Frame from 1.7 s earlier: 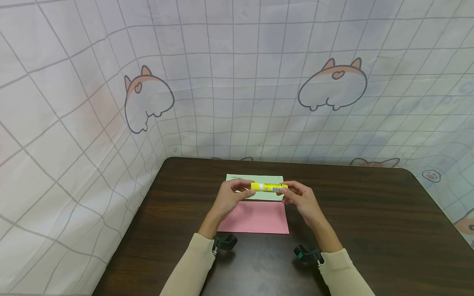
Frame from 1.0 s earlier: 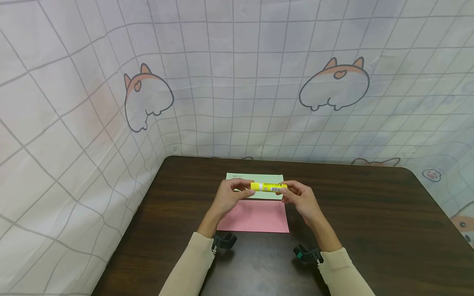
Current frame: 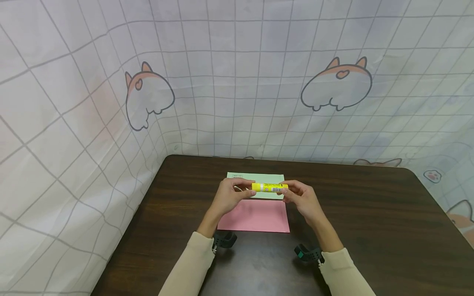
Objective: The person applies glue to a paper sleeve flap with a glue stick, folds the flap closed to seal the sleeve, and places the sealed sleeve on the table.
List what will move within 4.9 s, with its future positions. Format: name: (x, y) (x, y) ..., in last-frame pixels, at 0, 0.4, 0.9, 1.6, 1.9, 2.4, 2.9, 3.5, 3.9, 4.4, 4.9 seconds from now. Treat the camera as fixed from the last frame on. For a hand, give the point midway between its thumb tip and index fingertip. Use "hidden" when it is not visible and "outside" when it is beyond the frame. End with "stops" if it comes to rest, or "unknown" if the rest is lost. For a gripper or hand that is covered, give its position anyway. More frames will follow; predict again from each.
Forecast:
yellow glue stick: (273, 188) (273, 189) (273, 190) (273, 190) (273, 190) (273, 190) (272, 190) (273, 190) (273, 190) (274, 192) (272, 199)
right hand: (278, 186) (278, 187) (278, 188) (278, 188) (278, 188) (278, 188) (278, 188) (278, 188) (278, 189) (277, 194) (272, 203)

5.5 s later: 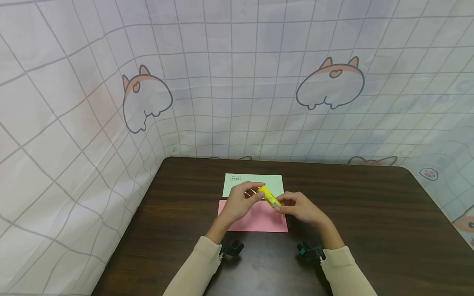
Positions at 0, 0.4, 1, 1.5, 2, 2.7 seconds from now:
yellow glue stick: (272, 199) (275, 198) (296, 189) (306, 189) stops
yellow glue stick cap: (264, 190) (267, 189) (306, 183) (314, 183) (309, 185) (307, 184)
left hand: (263, 188) (265, 189) (262, 198) (253, 197) (244, 198) (243, 202)
right hand: (272, 205) (275, 204) (289, 192) (301, 190) stops

